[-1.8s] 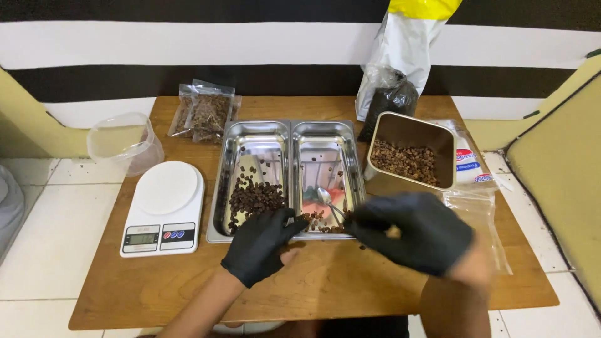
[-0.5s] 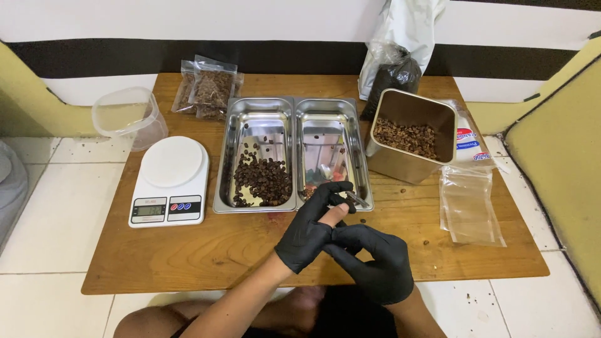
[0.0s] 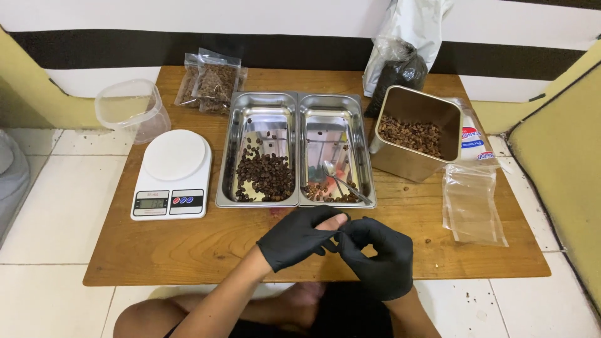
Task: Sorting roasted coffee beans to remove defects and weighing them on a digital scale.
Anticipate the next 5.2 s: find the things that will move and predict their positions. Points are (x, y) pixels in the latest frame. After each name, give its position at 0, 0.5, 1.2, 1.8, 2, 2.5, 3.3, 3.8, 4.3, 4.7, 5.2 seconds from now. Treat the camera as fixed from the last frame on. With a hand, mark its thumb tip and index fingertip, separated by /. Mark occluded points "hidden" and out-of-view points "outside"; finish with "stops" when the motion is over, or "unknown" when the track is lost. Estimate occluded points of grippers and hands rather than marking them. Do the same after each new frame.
metal spoon: (346, 184) (346, 184) (346, 184) (353, 179) (398, 129) (409, 127) (424, 126) (430, 127) (426, 126) stops
left hand: (345, 217)/(345, 235) (327, 220)/(335, 241) (317, 225)/(294, 249) (358, 226)/(365, 221) (303, 153)/(309, 144) (291, 159)/(293, 157) (291, 160)/(298, 155) (293, 164)/(300, 157) stops
right hand: (340, 232)/(343, 238) (332, 226)/(331, 228) (350, 210)/(350, 206) (370, 180)/(372, 176) (423, 131)/(425, 124) (429, 114)/(431, 111) (434, 114)/(431, 123) (447, 113)/(445, 121) stops

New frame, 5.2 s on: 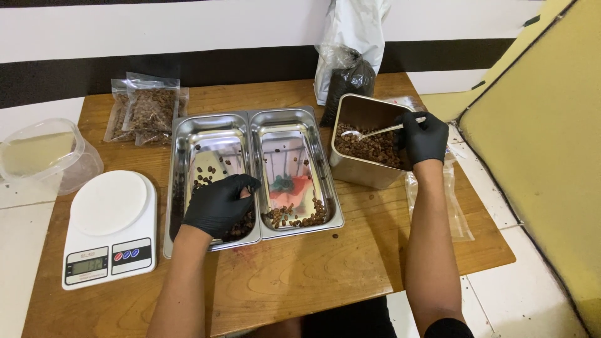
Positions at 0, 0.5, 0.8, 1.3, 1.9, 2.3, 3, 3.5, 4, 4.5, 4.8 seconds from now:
metal spoon: (379, 131) (381, 130) (380, 130) (382, 128) (384, 128) (333, 152) (293, 168) stops
left hand: (250, 191)/(254, 183) (251, 193)/(254, 184) (250, 191)/(255, 182) (252, 193)/(258, 182) (253, 192)/(257, 184) (262, 188)/(266, 176) (249, 187)/(248, 182) (265, 191)/(260, 189) (267, 191)/(259, 194) (267, 193)/(264, 192) (267, 191)/(266, 177)
right hand: (398, 114)/(400, 121) (399, 111)/(399, 123) (400, 113)/(400, 122) (406, 113)/(402, 118) (402, 113)/(399, 117) (346, 132)/(342, 137) (308, 148)/(302, 155) stops

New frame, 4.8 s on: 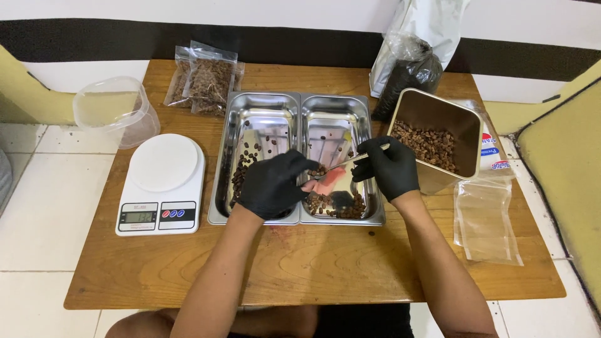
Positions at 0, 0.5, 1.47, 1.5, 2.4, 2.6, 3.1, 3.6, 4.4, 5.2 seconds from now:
metal spoon: (347, 162) (356, 154) (332, 178) (331, 180) (335, 185) (335, 185) (333, 187) (340, 178) (342, 166) (340, 180)
left hand: (313, 180)/(314, 166) (300, 170)/(299, 164) (283, 171)/(284, 165) (283, 171)/(284, 164) (285, 170)/(285, 160) (285, 170)/(285, 164) (288, 169)/(282, 158) (282, 166)/(282, 157) (302, 200)/(299, 190) (281, 193)/(282, 185)
right hand: (364, 143)/(357, 147) (378, 138)/(367, 142) (347, 157)/(344, 162) (347, 157)/(343, 163) (346, 171)/(343, 175) (343, 171)/(339, 171) (342, 170)/(340, 177) (351, 159)/(348, 162) (364, 151)/(356, 156) (354, 161)/(352, 164)

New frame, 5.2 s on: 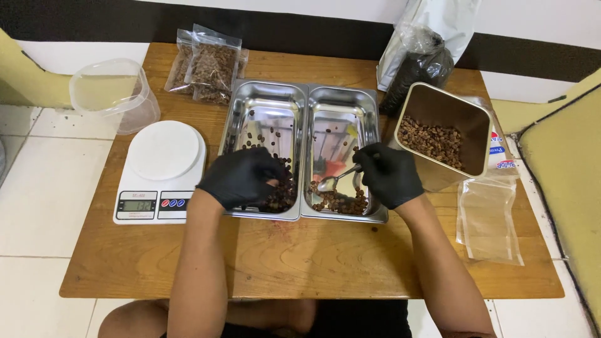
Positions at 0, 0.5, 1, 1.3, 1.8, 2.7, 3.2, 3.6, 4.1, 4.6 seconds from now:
metal spoon: (346, 174) (338, 179) (347, 151) (353, 145) (386, 134) (428, 140) (440, 138) (464, 128) (436, 130) (362, 153)
left hand: (286, 185)/(286, 176) (259, 153)/(260, 146) (234, 126)/(238, 121) (230, 129)/(244, 112) (281, 161)/(299, 155) (291, 167)/(306, 162) (291, 168)/(304, 164) (292, 169)/(306, 163) (306, 169)/(314, 157) (317, 175)/(317, 166)
right hand: (361, 155)/(359, 157) (350, 164)/(346, 168) (373, 143)/(362, 144) (392, 147)/(382, 146) (432, 141)/(418, 147) (434, 131)/(435, 132) (445, 127)/(447, 124) (487, 112)/(491, 113) (460, 111)/(460, 109) (384, 133)/(376, 137)

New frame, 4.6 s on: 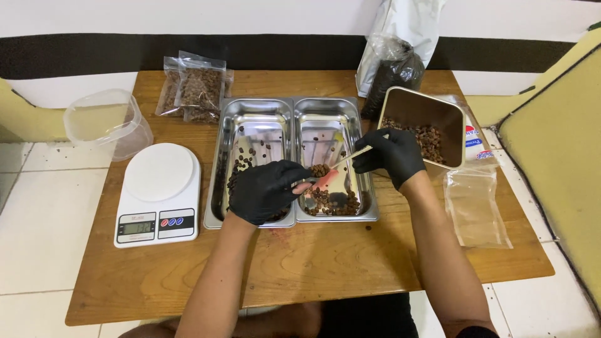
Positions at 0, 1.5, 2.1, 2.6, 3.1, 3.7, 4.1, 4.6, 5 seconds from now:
metal spoon: (348, 157) (350, 165) (347, 165) (348, 166) (348, 156) (423, 139) (416, 148) (421, 139) (432, 134)
left hand: (308, 181)/(308, 173) (284, 179)/(281, 169) (311, 187)/(313, 177) (312, 192)/(315, 180) (313, 189)/(315, 180) (305, 177)/(306, 169) (307, 182)/(311, 177) stops
right hand: (366, 137)/(360, 141) (368, 145)/(360, 150) (361, 147)/(353, 152) (365, 144)/(356, 151) (370, 145)/(362, 147) (431, 126)/(434, 130) (415, 142)/(412, 142) (441, 126)/(440, 126) (456, 120)/(459, 121)

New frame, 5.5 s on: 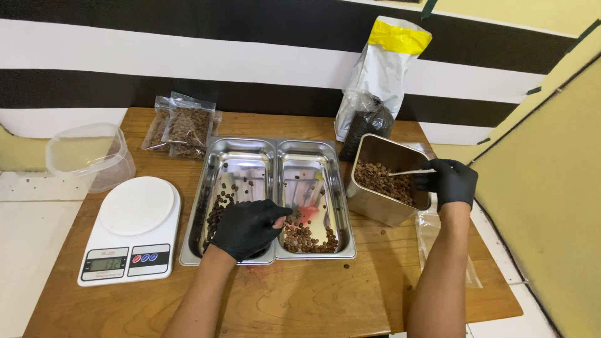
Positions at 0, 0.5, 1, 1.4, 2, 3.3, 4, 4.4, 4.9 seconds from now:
metal spoon: (406, 173) (372, 184) (332, 196) (329, 199) (329, 199) (325, 202) (325, 207) (324, 209) (328, 197)
left hand: (282, 216)/(284, 217) (286, 219)/(292, 200) (306, 221)/(303, 206) (310, 214)/(308, 208) (307, 215)/(306, 209) (299, 213)/(295, 204) (300, 220)/(298, 214) (302, 220)/(301, 214) (272, 197)/(270, 190)
right hand: (425, 164)/(429, 163) (393, 166)/(393, 166) (349, 179)/(344, 182) (344, 181)/(340, 187) (342, 177)/(339, 187) (345, 179)/(336, 187) (339, 184)/(333, 190) (339, 186)/(334, 191) (346, 185)/(338, 187)

